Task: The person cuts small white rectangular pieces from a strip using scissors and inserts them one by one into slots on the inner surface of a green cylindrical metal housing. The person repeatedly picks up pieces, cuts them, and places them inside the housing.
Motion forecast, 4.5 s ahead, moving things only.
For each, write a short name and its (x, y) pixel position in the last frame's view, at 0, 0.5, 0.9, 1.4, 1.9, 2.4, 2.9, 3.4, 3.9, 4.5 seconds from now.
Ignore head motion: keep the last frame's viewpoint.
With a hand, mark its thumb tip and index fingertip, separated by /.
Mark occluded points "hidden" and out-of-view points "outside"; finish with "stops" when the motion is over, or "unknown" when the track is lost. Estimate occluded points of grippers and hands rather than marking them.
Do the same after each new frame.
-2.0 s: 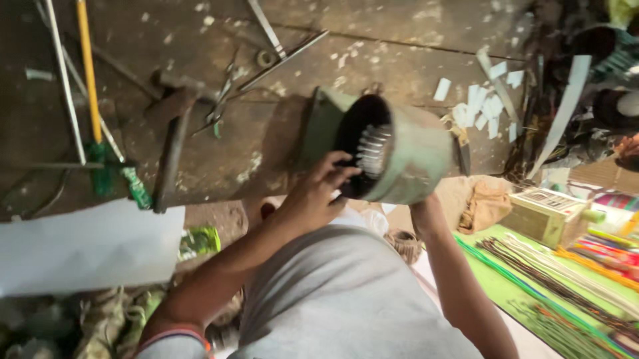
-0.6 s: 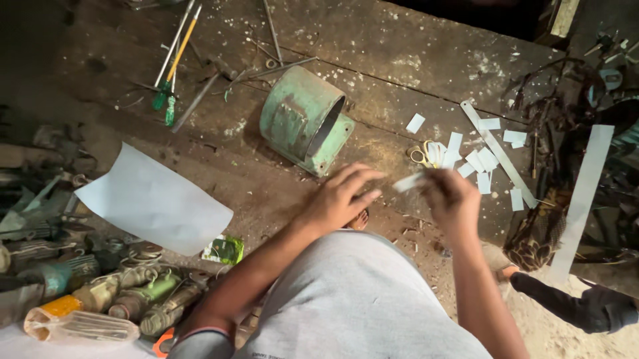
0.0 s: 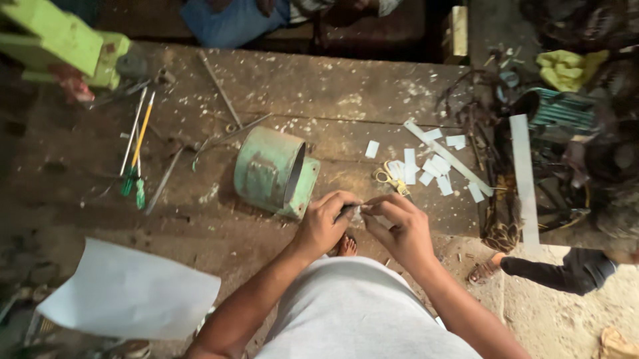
small white rectangular piece: (356, 211) (360, 221) (370, 229) (397, 228) (430, 241) (422, 243) (396, 236) (376, 227) (371, 227) (367, 233)
left hand: (352, 210)/(356, 200) (357, 213)/(358, 204) (361, 220)/(364, 216) (386, 216)/(388, 216) (421, 227)/(418, 220) (406, 231)/(401, 223) (384, 226)/(381, 218) (373, 233)/(381, 211) (369, 226)/(371, 215) (371, 228)/(371, 222)
right hand: (368, 220)/(367, 210) (368, 214)/(372, 210) (377, 231)/(375, 223) (413, 241)/(408, 221) (440, 235)/(443, 227) (429, 242)/(431, 234) (402, 234)/(406, 225) (384, 229)/(386, 220) (384, 232)/(383, 222) (375, 235)/(382, 232)

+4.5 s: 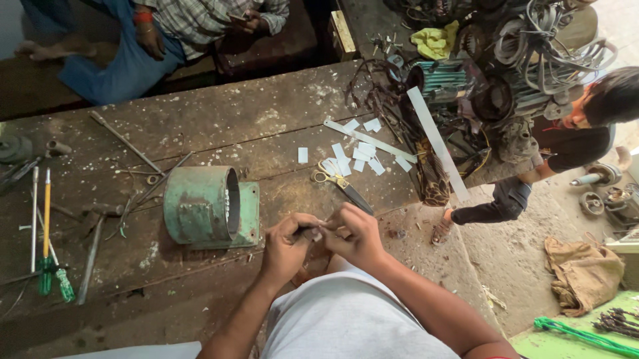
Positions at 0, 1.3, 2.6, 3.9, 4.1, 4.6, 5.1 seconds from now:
gold-handled scissors: (340, 182) (330, 177) (332, 200) (353, 198) (340, 196) (333, 195) (333, 198)
small white rectangular piece: (316, 232) hidden (310, 198) stops
left hand: (318, 226)/(317, 221) (316, 201)/(315, 196) (317, 217)/(319, 205) (318, 186)/(320, 187) (323, 208)/(322, 203) (320, 219)/(320, 202) (321, 216)/(320, 209)
right hand: (325, 232)/(329, 227) (327, 190)/(331, 170) (326, 203)/(322, 192) (333, 191)/(341, 190) (332, 194)/(338, 189) (325, 196)/(331, 194) (331, 198)/(327, 190)

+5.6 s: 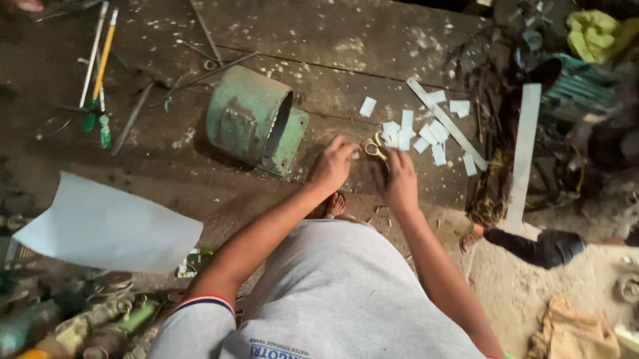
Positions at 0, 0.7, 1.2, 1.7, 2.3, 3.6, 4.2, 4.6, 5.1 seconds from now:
small white rectangular piece: (354, 154) (297, 154) (279, 150) hidden hidden hidden hidden hidden hidden
small white rectangular piece: hidden hidden hidden hidden hidden hidden (415, 114) (376, 172) (388, 196)
left hand: (348, 158)/(358, 147) (290, 172)/(289, 165) (275, 193)/(277, 186) (279, 190)/(282, 185) (226, 169)/(218, 167) (212, 135)/(211, 119) (341, 194)/(340, 184) (364, 175)/(372, 160) (382, 192)/(387, 184)
right hand: (376, 164)/(382, 144) (299, 160)/(299, 149) (266, 152)/(266, 150) (267, 149)/(267, 150) (271, 152)/(272, 151) (390, 128)/(394, 119) (409, 111)/(416, 102) (388, 170)/(387, 163) (395, 201)/(396, 193)

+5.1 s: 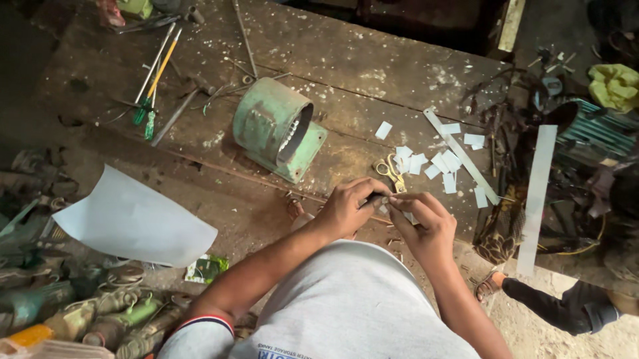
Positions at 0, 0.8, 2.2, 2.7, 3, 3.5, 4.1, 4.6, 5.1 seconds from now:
small white rectangular piece: (385, 202) (380, 204) (364, 197) (359, 192) (361, 192) (353, 205) (365, 203) (373, 201) (360, 173)
left hand: (381, 200)/(386, 192) (380, 198)/(378, 192) (353, 199)/(360, 185) (357, 190)/(360, 174) (358, 190)/(361, 181) (354, 197)/(357, 193) (356, 202)/(360, 192) (372, 200)/(370, 195) (368, 192)/(368, 187)
right hand: (391, 208)/(392, 199) (392, 203)/(393, 197) (375, 200)/(376, 197) (370, 197)/(374, 190) (360, 203)/(365, 193) (358, 210)/(365, 205) (376, 209)/(375, 203) (376, 205)/(380, 202) (388, 177)/(399, 165)

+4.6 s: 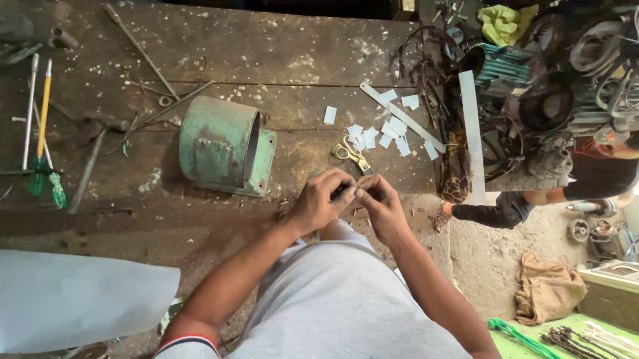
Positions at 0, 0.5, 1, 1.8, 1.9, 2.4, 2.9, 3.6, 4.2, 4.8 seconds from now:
gold-handled scissors: (359, 161) (362, 159) (343, 159) (350, 159) (359, 184) (377, 173) (357, 158) (344, 159) (340, 156) (357, 154)
small white rectangular piece: (355, 190) (323, 163) (324, 164) (338, 166) (339, 166) (350, 168) (337, 166) (321, 164) stops
left hand: (358, 191)/(352, 186) (337, 180)/(335, 175) (331, 199)/(331, 170) (333, 174)/(340, 168) (335, 178)/(343, 172) (344, 168)/(342, 164) (335, 158)/(333, 162) (328, 184)/(330, 165) (333, 179)/(333, 169) (312, 162)/(307, 151)
right hand: (357, 192)/(359, 188) (351, 160)/(357, 145) (334, 165)/(340, 155) (340, 157)/(344, 159) (341, 166)/(340, 174) (355, 170)/(357, 165) (346, 155)/(354, 152) (336, 162)/(340, 159) (339, 162)/(335, 148) (328, 178)/(327, 155)

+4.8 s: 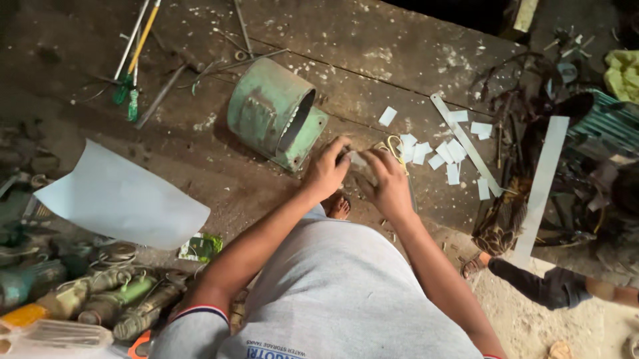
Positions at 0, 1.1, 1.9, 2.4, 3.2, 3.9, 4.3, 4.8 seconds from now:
green cylindrical metal housing: (275, 111) (280, 100) (326, 89) (301, 114) (304, 108) (306, 107) (309, 108) (305, 113)
small white rectangular piece: (356, 159) (378, 161) (410, 203) (341, 137) (328, 128) hidden hidden hidden
left hand: (348, 156)/(348, 143) (287, 131)/(259, 91) (349, 95)/(367, 53) (330, 115)/(315, 73) (308, 117)/(300, 95) (308, 117)/(301, 97) (303, 116)/(300, 97) (357, 185)/(367, 175)
right hand: (358, 176)/(365, 153) (377, 170)/(382, 157) (407, 205)/(415, 199) (343, 143)/(344, 132) (325, 129)/(332, 123) (325, 122)/(332, 120) (330, 133)/(337, 124) (408, 144)/(421, 133)

